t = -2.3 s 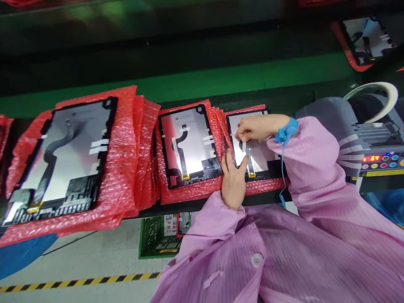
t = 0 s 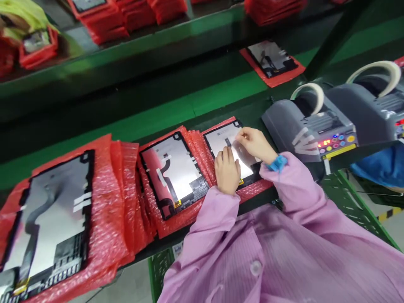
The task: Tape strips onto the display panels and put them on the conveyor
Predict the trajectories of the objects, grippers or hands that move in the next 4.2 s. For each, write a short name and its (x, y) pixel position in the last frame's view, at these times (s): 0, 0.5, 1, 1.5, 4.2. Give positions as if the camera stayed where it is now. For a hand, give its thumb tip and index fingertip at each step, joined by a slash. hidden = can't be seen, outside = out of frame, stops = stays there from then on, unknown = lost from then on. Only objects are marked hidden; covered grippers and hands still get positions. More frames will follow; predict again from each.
small clear tape strip: (234, 141) (225, 140) (227, 139) (227, 139) hidden
left hand: (236, 160)/(230, 148) (235, 159)/(230, 147) (233, 162)/(227, 151) (232, 167)/(218, 154) (151, 190)/(147, 178)
right hand: (238, 140)/(239, 145) (229, 140)/(230, 144) (243, 125)/(249, 125) (241, 129)/(249, 124) unknown

